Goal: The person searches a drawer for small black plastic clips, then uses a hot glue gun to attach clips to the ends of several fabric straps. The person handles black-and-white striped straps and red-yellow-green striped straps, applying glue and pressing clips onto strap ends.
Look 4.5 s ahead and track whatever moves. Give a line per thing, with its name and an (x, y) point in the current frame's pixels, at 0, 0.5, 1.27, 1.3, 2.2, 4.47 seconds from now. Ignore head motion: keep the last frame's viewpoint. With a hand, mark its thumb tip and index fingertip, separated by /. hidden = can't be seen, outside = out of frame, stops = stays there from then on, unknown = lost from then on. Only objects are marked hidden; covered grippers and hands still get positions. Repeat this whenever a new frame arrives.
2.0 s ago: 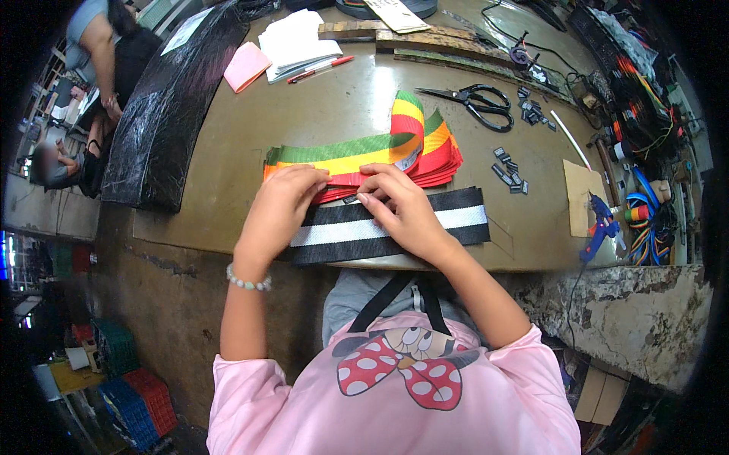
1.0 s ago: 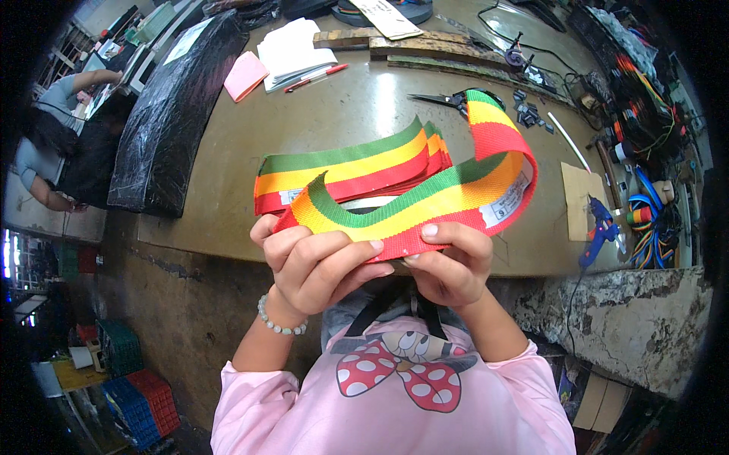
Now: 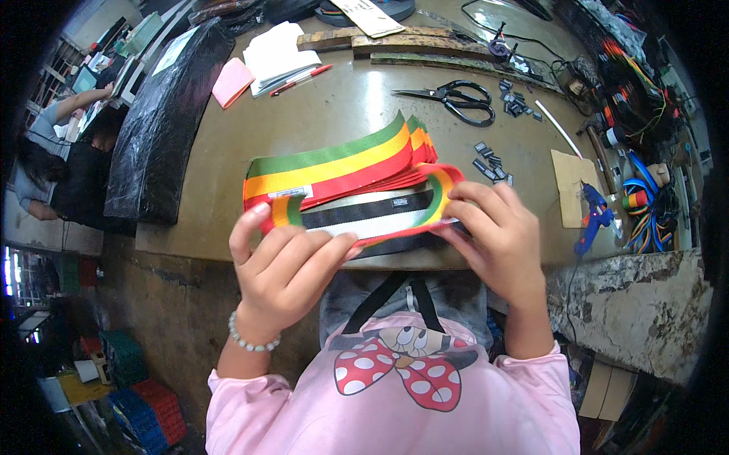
red-yellow-green striped strap: (393, 234) (384, 230) (352, 227) stops
left hand: (346, 249)/(345, 238) (319, 225)/(305, 213) (493, 189)/(496, 179) (492, 189)/(494, 181) (487, 169)/(488, 153) (400, 220)/(405, 187)
right hand: (444, 233)/(453, 215) (440, 209)/(449, 198) (566, 229)/(568, 228) (577, 232)/(580, 233) (591, 222)/(603, 217) (474, 244)/(481, 230)

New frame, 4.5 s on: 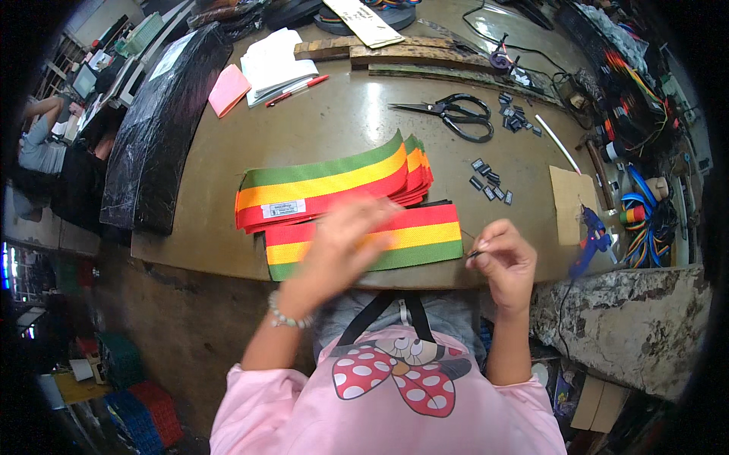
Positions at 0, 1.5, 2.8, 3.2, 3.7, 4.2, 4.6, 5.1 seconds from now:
red-yellow-green striped strap: (328, 185) (353, 288) (361, 266) (368, 259) (364, 262) (367, 241) (334, 242) (334, 242)
small black plastic clip: (474, 254) hidden hidden hidden (427, 235) (393, 219) stops
small black plastic clip: hidden hidden hidden hidden hidden hidden (466, 177) (480, 181)
left hand: (393, 240)/(399, 206) (385, 329)/(369, 307) (387, 298)/(381, 287) (330, 275)/(316, 257) (262, 254)/(250, 248) (353, 239)/(354, 224) (469, 185)/(462, 174) (476, 178)/(471, 172)
right hand: (468, 265)/(475, 252) (395, 321)/(406, 325) (411, 291)/(428, 266) (441, 282)/(443, 267) (465, 238)/(472, 220) (440, 230)/(457, 210) (580, 281)/(582, 290) (587, 227)/(601, 227)

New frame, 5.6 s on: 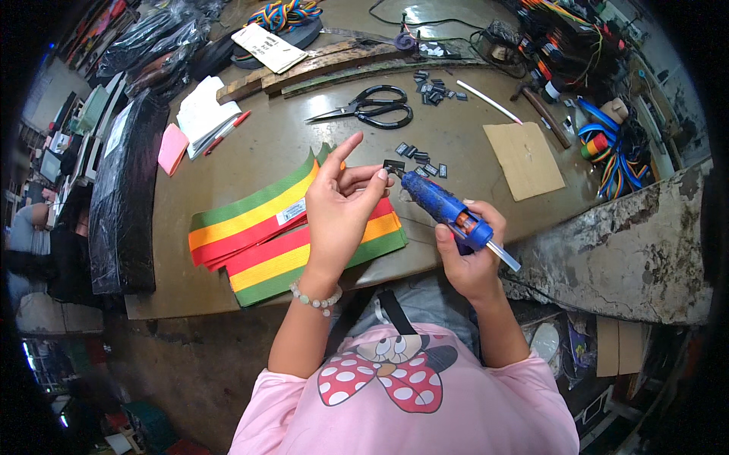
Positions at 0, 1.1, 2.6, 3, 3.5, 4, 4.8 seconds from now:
red-yellow-green striped strap: (257, 215) (257, 215) (275, 225) (297, 247) (298, 246) (304, 254) (298, 256)
blue hot glue gun: (453, 214) (547, 173) stops
small black plastic clip: (394, 166) (414, 245) (253, 267) hidden hidden hidden hidden
left hand: (382, 174)/(359, 137) (398, 245)/(392, 184) (239, 265)/(232, 253) (286, 305)/(257, 289) (284, 305)/(262, 291) (283, 298)/(264, 289) (275, 278)/(264, 268)
right hand: (429, 234)/(467, 203) (413, 238)/(407, 230) (270, 266)/(262, 255) (303, 296)/(288, 287) (305, 299)/(292, 289) (304, 299)/(296, 289) (307, 267)/(303, 246)

